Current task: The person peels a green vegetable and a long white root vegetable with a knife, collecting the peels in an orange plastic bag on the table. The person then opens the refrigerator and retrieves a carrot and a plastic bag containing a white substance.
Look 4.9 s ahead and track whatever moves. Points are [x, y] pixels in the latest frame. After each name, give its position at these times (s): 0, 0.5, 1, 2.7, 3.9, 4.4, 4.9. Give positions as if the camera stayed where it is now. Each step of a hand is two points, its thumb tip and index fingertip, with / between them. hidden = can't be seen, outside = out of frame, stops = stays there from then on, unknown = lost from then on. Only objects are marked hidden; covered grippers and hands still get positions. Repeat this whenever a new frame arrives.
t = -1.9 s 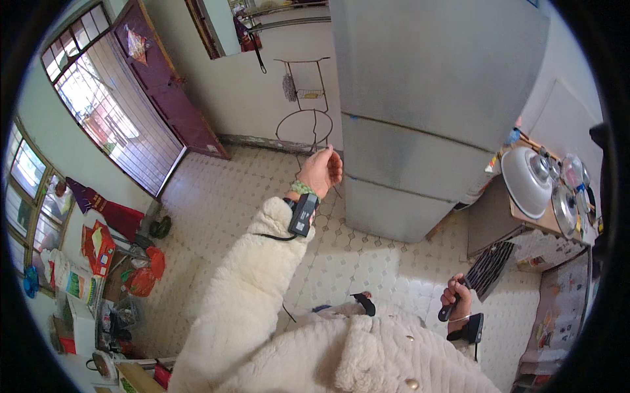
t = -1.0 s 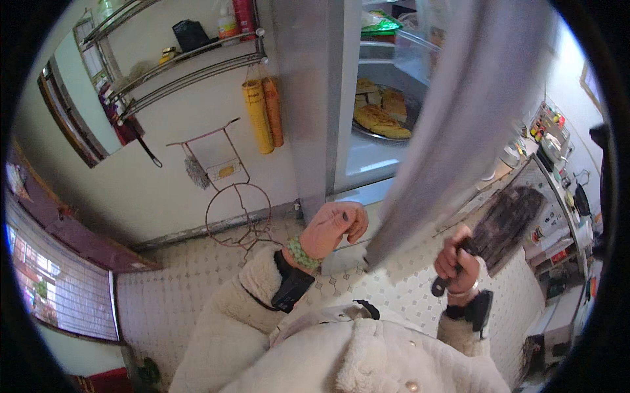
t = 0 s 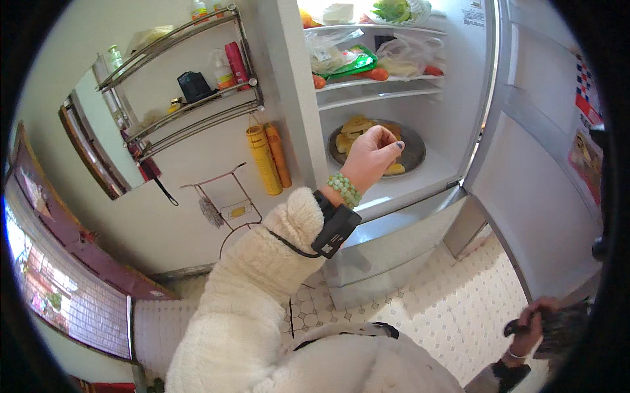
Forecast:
cleaver with patterned black blade: [561, 329] [501, 245] [485, 244] [496, 158] [492, 190] [495, 191] [499, 207]
long thin carrot: [319, 81] [319, 81] hidden [427, 154] [438, 186] [441, 188] [451, 203]
slender carrot: [374, 74] [374, 74] [374, 74] [374, 74] [396, 76] [354, 69] hidden
green food packet: [352, 64] [352, 64] [352, 64] [365, 58] [388, 64] stops
left hand: [400, 141]/[395, 145] [344, 94]/[343, 87] [318, 86]/[312, 83] [353, 77]/[343, 66] [400, 85]/[386, 64] [352, 76]/[344, 66] [359, 69]/[359, 62]
right hand: [536, 312]/[539, 308] [466, 263]/[466, 254] [455, 264]/[455, 256] [475, 198]/[467, 198] [470, 229]/[464, 225] [472, 234]/[465, 228] [478, 251]/[471, 247]

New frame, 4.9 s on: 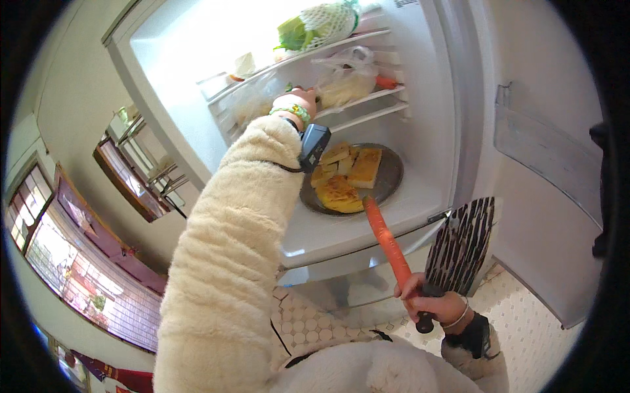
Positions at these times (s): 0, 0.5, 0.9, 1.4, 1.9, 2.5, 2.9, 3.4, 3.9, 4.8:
cleaver with patterned black blade: [459, 253] [456, 264] [449, 265] [447, 265] [451, 255] [442, 248] [454, 267] [481, 300] [498, 323] [501, 327]
long thin carrot: [388, 246] [392, 250] [384, 253] [377, 253] [381, 247] [388, 237] [392, 231] [420, 264] [439, 287] [437, 302]
slender carrot: hidden hidden hidden [290, 106] [298, 135] [386, 232] hidden hidden hidden hidden
long thick carrot: [301, 95] [305, 88] [302, 98] [287, 95] [280, 123] [394, 232] [409, 249] [442, 288] [462, 314] [467, 322]
white plastic bag of pale yellow food: [346, 80] [346, 80] [346, 80] [346, 80] [346, 80] [346, 80] [346, 80] [352, 69] [324, 78] [313, 205]
left hand: [305, 105]/[309, 95] [303, 103]/[304, 98] [297, 112]/[297, 103] [277, 96]/[278, 98] [271, 147]/[278, 144] [378, 314]/[372, 298] [384, 322]/[389, 307] [361, 85]/[327, 68] [298, 98]/[295, 84] [308, 219]/[290, 196]
right hand: [411, 306]/[406, 299] [410, 311]/[404, 305] [402, 313]/[397, 306] [402, 315]/[394, 306] [402, 300]/[394, 294] [384, 283]/[377, 268] [397, 310]/[399, 278] unknown

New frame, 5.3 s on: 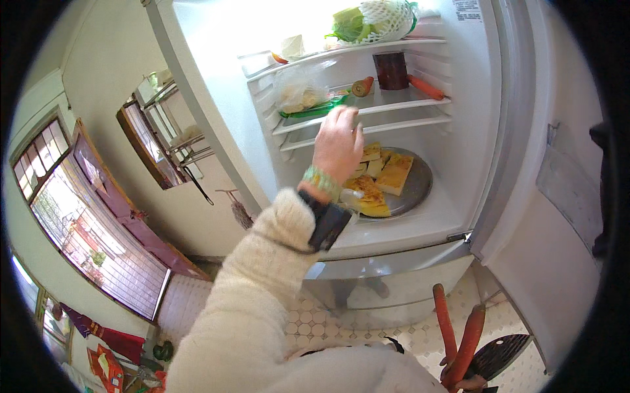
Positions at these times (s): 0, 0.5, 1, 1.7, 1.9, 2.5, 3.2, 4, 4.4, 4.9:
cleaver with patterned black blade: [498, 357] [494, 363] [496, 355] [494, 363] [495, 363] [501, 351] hidden hidden [498, 365] [474, 374]
long thin carrot: [445, 322] [449, 325] [449, 320] [449, 325] [453, 328] [452, 326] hidden hidden [447, 335] [424, 339]
long thick carrot: [469, 344] [468, 346] [469, 341] [469, 346] [471, 346] [475, 335] hidden hidden [470, 354] [449, 361]
tapered carrot: [362, 86] [371, 81] [357, 96] [374, 96] [390, 94] [391, 89] [391, 89] [391, 89] hidden hidden
clear bag with white block: [292, 46] [292, 46] [292, 46] [292, 46] [292, 46] [292, 46] [292, 46] [295, 40] [278, 234] [287, 255]
left hand: [359, 128]/[353, 111] [368, 86]/[367, 87] [341, 123]/[332, 104] [381, 108]/[369, 90] [396, 101]/[386, 84] [395, 115]/[384, 86] [329, 81]/[306, 59] [307, 50]/[274, 40] [258, 268]/[258, 227] [271, 267]/[278, 252]

